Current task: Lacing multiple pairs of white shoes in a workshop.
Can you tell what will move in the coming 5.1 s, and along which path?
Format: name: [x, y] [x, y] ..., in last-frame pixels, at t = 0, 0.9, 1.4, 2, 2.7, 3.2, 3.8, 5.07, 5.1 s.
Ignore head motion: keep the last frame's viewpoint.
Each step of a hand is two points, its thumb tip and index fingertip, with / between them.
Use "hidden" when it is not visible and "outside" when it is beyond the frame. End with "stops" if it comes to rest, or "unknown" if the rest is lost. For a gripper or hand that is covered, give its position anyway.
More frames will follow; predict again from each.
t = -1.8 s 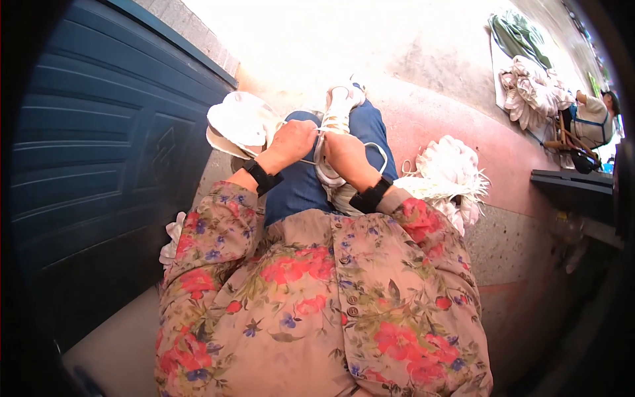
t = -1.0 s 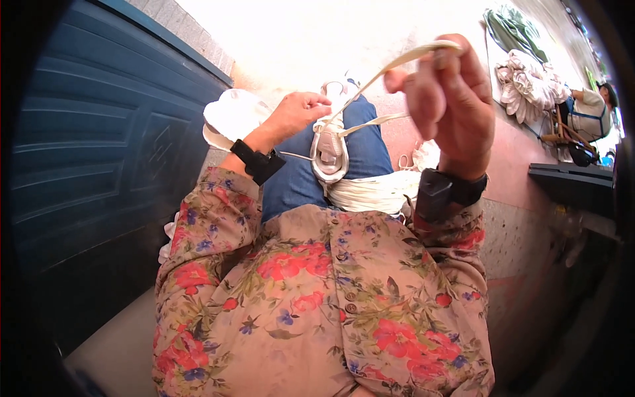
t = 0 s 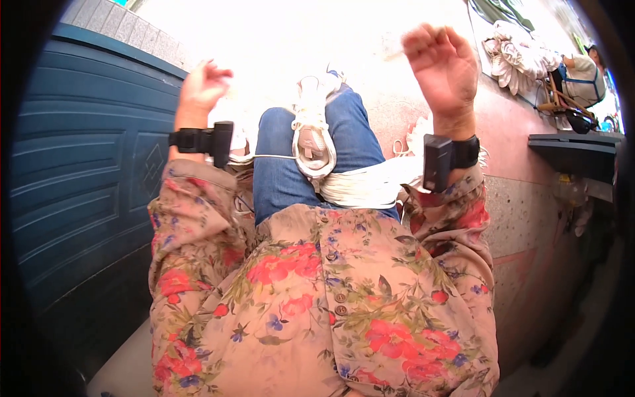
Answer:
white shoelace: [310, 117] [312, 124] [309, 123] [310, 124] [312, 124] [310, 121] [312, 110] [350, 116] [350, 116]
left hand: [212, 59]/[211, 64] [281, 135]/[276, 138] [280, 142]/[279, 144] [289, 136]/[286, 141] [299, 143]/[296, 141] [297, 143]/[298, 140] [313, 99]/[313, 104] [176, 93]/[180, 77] [189, 88]/[195, 72]
right hand: [454, 27]/[444, 34] [337, 134]/[340, 137] [325, 140]/[327, 140] [330, 135]/[335, 137] [329, 140]/[336, 141] [333, 143]/[329, 136] [319, 90]/[321, 89] [371, 87]/[358, 51] [320, 103]/[314, 67]

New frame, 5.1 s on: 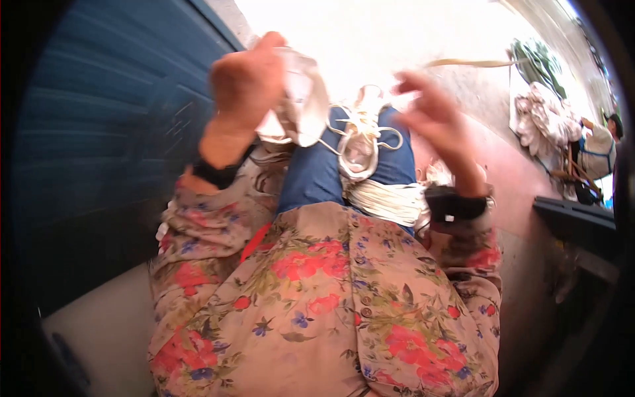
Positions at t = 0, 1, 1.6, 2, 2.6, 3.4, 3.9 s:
white shoe upper: [301, 97] [367, 129] [367, 126] [357, 130] [355, 128] [360, 122] [355, 126]
white shoelace: hidden hidden hidden [405, 162] [403, 174] [409, 170] [408, 179]
left hand: [270, 55]/[281, 41] [284, 106]/[283, 95] [345, 152]/[347, 147] [350, 181]/[355, 167] [328, 155]/[335, 151] [344, 161]/[350, 142] [344, 178]/[354, 155]
right hand: [397, 117]/[397, 82] [386, 139]/[378, 131] [417, 115]/[405, 116] [413, 161]/[404, 164] [376, 151]/[366, 148] [382, 140]/[368, 144] [380, 149]/[371, 158]

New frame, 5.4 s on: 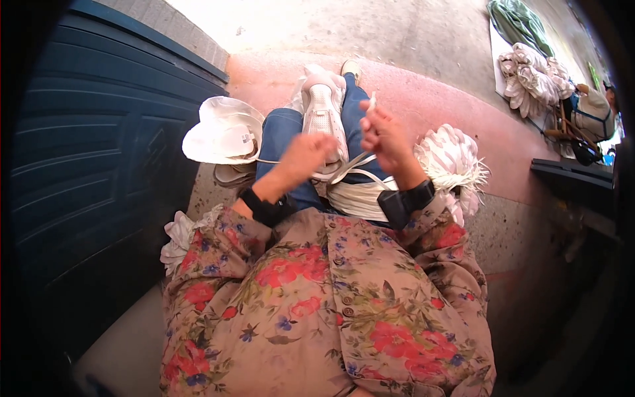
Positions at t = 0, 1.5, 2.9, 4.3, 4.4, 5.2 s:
white shoelace: [357, 161] [339, 152] [321, 110] [318, 112] [317, 113] [334, 110]
left hand: [334, 146]/[335, 147] [319, 113]/[313, 108] [82, 143]/[82, 141] [307, 111]/[310, 106] [309, 109]/[312, 104] [323, 146]/[320, 145]
right hand: [373, 112]/[362, 111] [332, 112]/[333, 110] [563, 170]/[565, 161] [329, 123]/[337, 117] [329, 125]/[337, 121] [340, 148]/[333, 138]

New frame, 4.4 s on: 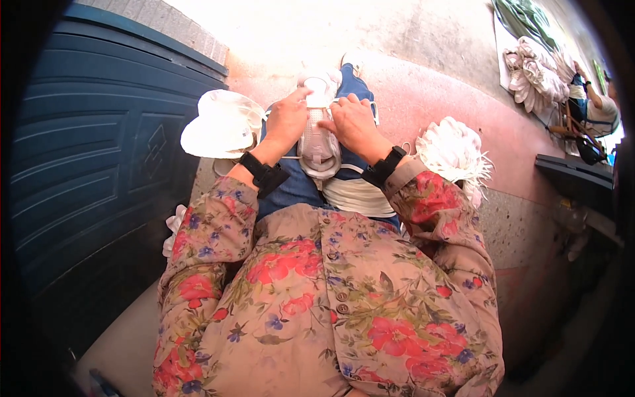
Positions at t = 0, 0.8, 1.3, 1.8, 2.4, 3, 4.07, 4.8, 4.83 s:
white shoe upper: [319, 131] [319, 111] [321, 133] [321, 130] [321, 129] [327, 130] [319, 111] [321, 104] [321, 104]
white shoelace: [317, 107] [334, 105] [365, 120] [346, 111] [323, 109] [323, 109] [334, 113] [318, 110] [317, 111]
left hand: [308, 104]/[312, 98] [322, 141]/[319, 140] [335, 91]/[337, 90] [316, 105]/[313, 109] [301, 111]/[299, 111] [316, 108]/[312, 108] [334, 156]/[342, 143] [331, 130]/[330, 140] [331, 131]/[330, 141]
right hand: [329, 120]/[337, 115] [339, 143]/[333, 134] [605, 249]/[602, 248] [554, 169]/[551, 167] [324, 119]/[327, 126] [327, 115]/[330, 122] [360, 169]/[360, 174] [329, 118]/[316, 120] [329, 118]/[317, 120]

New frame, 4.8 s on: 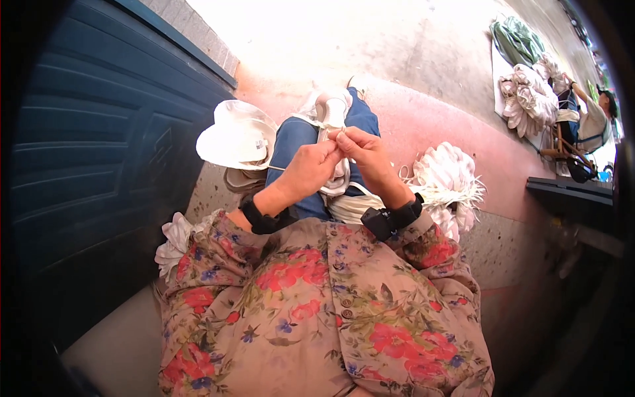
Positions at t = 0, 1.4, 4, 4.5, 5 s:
white shoe upper: [334, 123] [327, 151] stops
white shoelace: [330, 129] [389, 107] hidden [346, 109] [329, 134]
left hand: [342, 148]/[340, 157] [340, 123]/[341, 120] [321, 101]/[319, 99] [319, 129]/[316, 131] [118, 116]/[120, 119]

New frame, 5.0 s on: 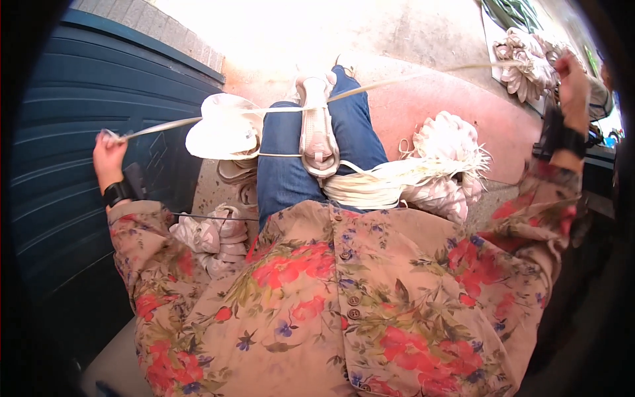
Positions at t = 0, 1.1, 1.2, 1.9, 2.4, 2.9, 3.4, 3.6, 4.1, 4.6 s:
white shoelace: [316, 107] [313, 111] [314, 110] [315, 107] [332, 107] [329, 97] [323, 105] [320, 109] [309, 109] [308, 111]
left hand: [106, 125]/[107, 128] [295, 117]/[294, 118] [298, 115]/[295, 116] [304, 123]/[299, 118] [322, 105]/[318, 100] [328, 94]/[323, 87] [311, 95]/[311, 84] [304, 112]/[306, 93] [301, 105]/[299, 84] [302, 104]/[301, 83]
right hand: [567, 51]/[562, 49] [333, 119]/[332, 118] [332, 119]/[331, 118] [330, 123]/[339, 122] [335, 118]/[334, 116] [334, 116]/[332, 114] unknown

